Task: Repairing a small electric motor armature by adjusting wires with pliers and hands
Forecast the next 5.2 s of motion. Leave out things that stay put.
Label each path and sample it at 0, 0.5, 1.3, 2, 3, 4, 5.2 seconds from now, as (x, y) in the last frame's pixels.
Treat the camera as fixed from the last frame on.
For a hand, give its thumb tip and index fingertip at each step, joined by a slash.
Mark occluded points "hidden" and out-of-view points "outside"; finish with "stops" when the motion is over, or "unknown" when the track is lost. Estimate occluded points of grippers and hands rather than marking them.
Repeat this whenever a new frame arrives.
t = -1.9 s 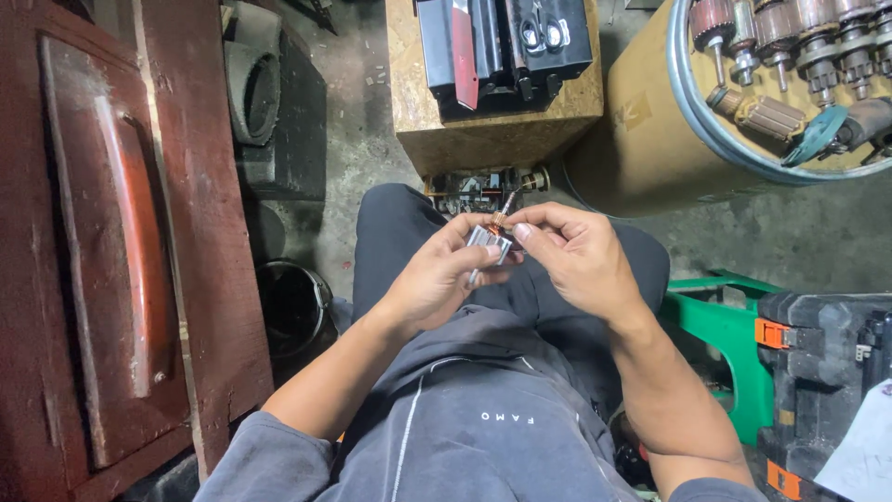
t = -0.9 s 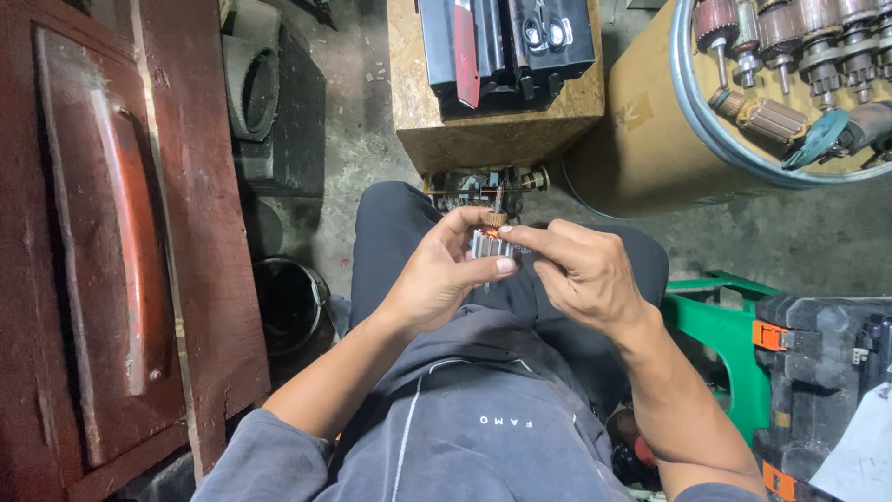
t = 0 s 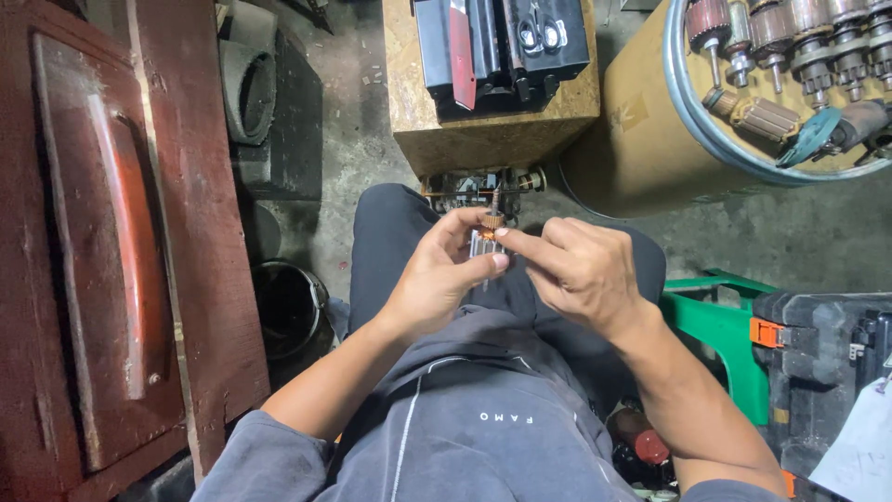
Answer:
small copper-wound motor armature: (488, 243) (490, 247) (497, 248) (493, 250) (493, 244) (489, 241) (497, 207)
left hand: (508, 261)/(495, 218) (515, 266)/(499, 220) (507, 261)/(507, 212) (506, 271)/(494, 220) (502, 267)/(497, 213) (491, 259)/(497, 208) (484, 205)/(494, 180)
right hand: (529, 244)/(499, 233) (529, 247)/(501, 240) (537, 238)/(516, 234) (534, 243)/(512, 242) stops

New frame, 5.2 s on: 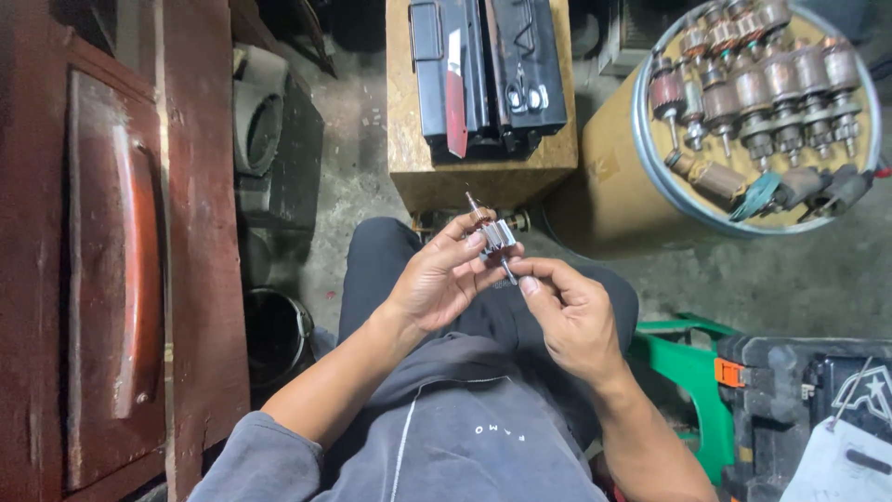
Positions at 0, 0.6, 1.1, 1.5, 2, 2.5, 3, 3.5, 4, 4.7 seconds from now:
small copper-wound motor armature: (495, 238) (491, 227) (491, 221) (479, 221) (458, 223) (457, 221) (466, 220) (464, 218) (466, 222) (470, 228)
left hand: (483, 237)/(492, 214) (479, 219)/(490, 200) (472, 216)/(485, 195) (457, 225)/(474, 199) (433, 225)/(459, 201) (434, 224)/(467, 197) (443, 223)/(474, 199) (443, 219)/(472, 197) (443, 225)/(469, 206) (454, 224)/(469, 211)
right hand: (527, 282)/(513, 270) (509, 286)/(513, 265) (518, 266)/(524, 252) (507, 277)/(511, 260) (486, 296)/(486, 270) (486, 292)/(499, 246) (475, 292)/(488, 233) (477, 292)/(488, 237) (480, 291)/(494, 230) (481, 292)/(487, 233)

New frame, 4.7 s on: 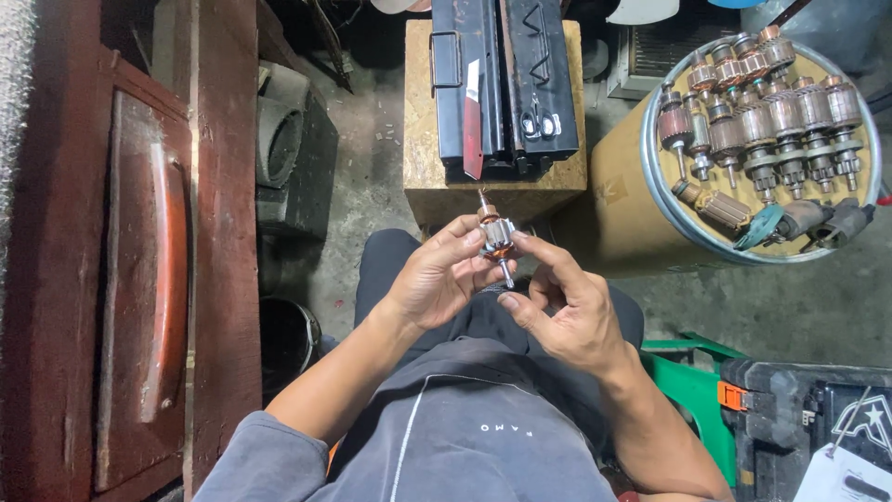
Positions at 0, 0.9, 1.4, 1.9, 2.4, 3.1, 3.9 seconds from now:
small copper-wound motor armature: (496, 236) (498, 241) (502, 246) (503, 252) (503, 254) (507, 261) (497, 271)
left hand: (482, 230)/(495, 220) (492, 239)/(487, 230) (501, 238)/(493, 237) (505, 239)/(495, 241) (513, 251)/(500, 233) (507, 273)/(505, 232) (481, 280)/(504, 242)
right hand: (505, 296)/(514, 241) (502, 297)/(502, 253) (537, 254)/(533, 245) (523, 239)/(524, 238) (523, 235)/(524, 234) (531, 238)/(531, 238) (528, 249)/(528, 249)

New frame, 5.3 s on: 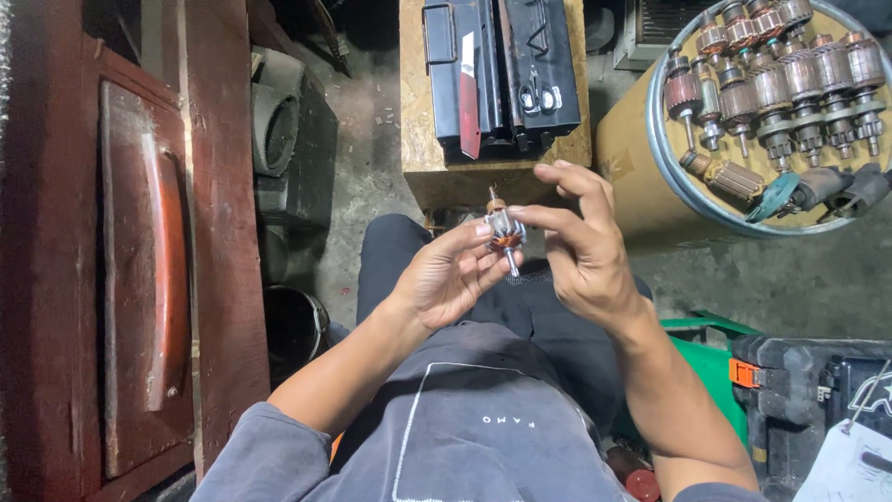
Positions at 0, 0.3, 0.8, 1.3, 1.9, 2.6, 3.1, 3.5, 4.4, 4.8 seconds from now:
small copper-wound motor armature: (503, 229) (502, 232) (497, 226) (491, 222) (492, 223) (498, 249) (506, 262) stops
left hand: (488, 229)/(503, 218) (488, 230)/(502, 221) (476, 234)/(496, 221) (468, 232)/(497, 215) (469, 233)/(505, 217) (479, 257)/(505, 226) (506, 275)/(504, 232) stops
right hand: (549, 223)/(515, 209) (553, 228)/(505, 218) (552, 229)/(512, 219) (547, 235)/(512, 223) (540, 224)/(540, 198) (547, 225)/(538, 216) (536, 242)/(555, 244) (540, 237)/(582, 268) (548, 236)/(587, 270) (541, 237)/(579, 268)

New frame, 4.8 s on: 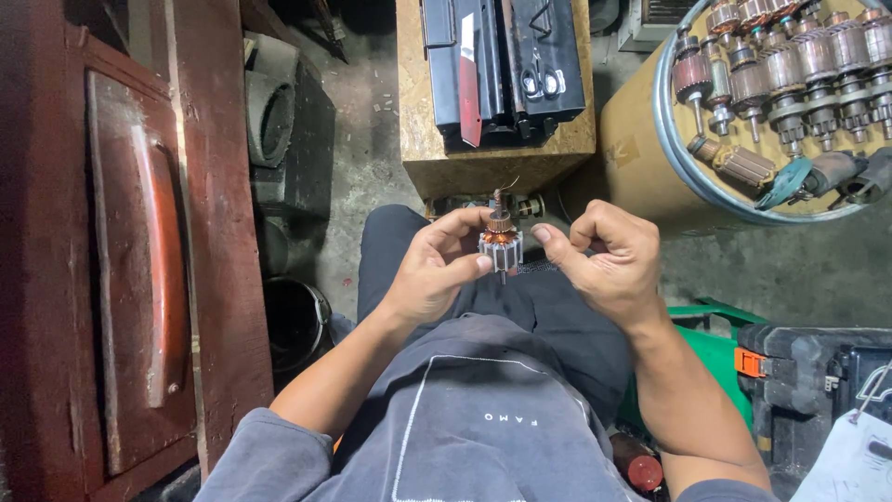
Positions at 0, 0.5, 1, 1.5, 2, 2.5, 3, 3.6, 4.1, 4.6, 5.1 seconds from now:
small copper-wound motor armature: (500, 245) (499, 256) (496, 257) (495, 257) (495, 256) (497, 254) (497, 259) (496, 256) (497, 248) (506, 259) (500, 264)
left hand: (499, 262)/(501, 218) (487, 271)/(509, 224) (481, 272)/(505, 224) (480, 273)/(505, 226) (482, 275)/(502, 232) (485, 279)/(503, 235) (482, 280)/(504, 235) (492, 275)/(497, 232) (498, 267)/(496, 225) (508, 280)/(507, 238) (494, 285)/(505, 242)

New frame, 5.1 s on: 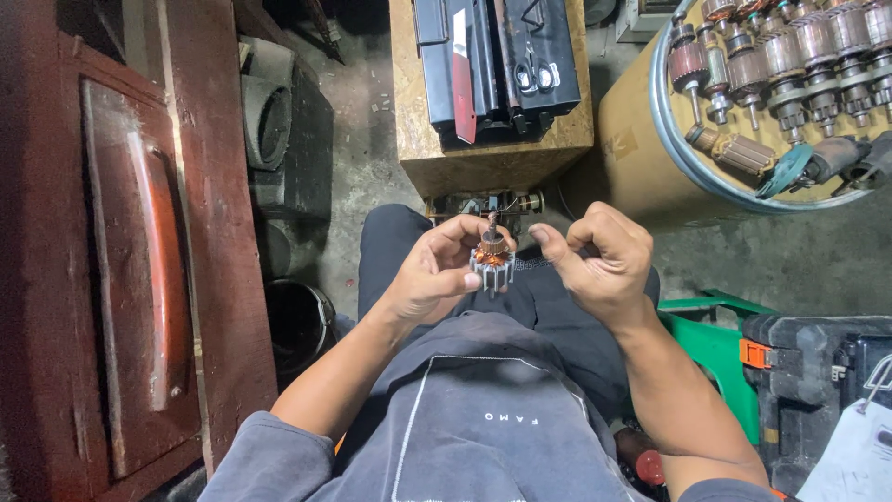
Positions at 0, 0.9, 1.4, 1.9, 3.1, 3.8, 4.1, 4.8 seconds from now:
small copper-wound motor armature: (492, 264) (508, 275) (499, 273) (497, 271) (508, 288) (508, 284) (513, 266) (507, 257)
left hand: (486, 285)/(498, 241) (513, 295)/(518, 252) (504, 290)/(508, 241) (503, 287)/(508, 241) (490, 305)/(518, 264) (494, 304)/(514, 257) (495, 277)/(516, 239) (505, 265)/(508, 224)
right hand: (535, 224)/(574, 256) (530, 263)/(512, 256) (516, 266)/(502, 252) (511, 264)/(501, 254) (534, 278)/(530, 266) (530, 268)/(526, 262) (548, 250)/(537, 238) (518, 279)/(517, 244)

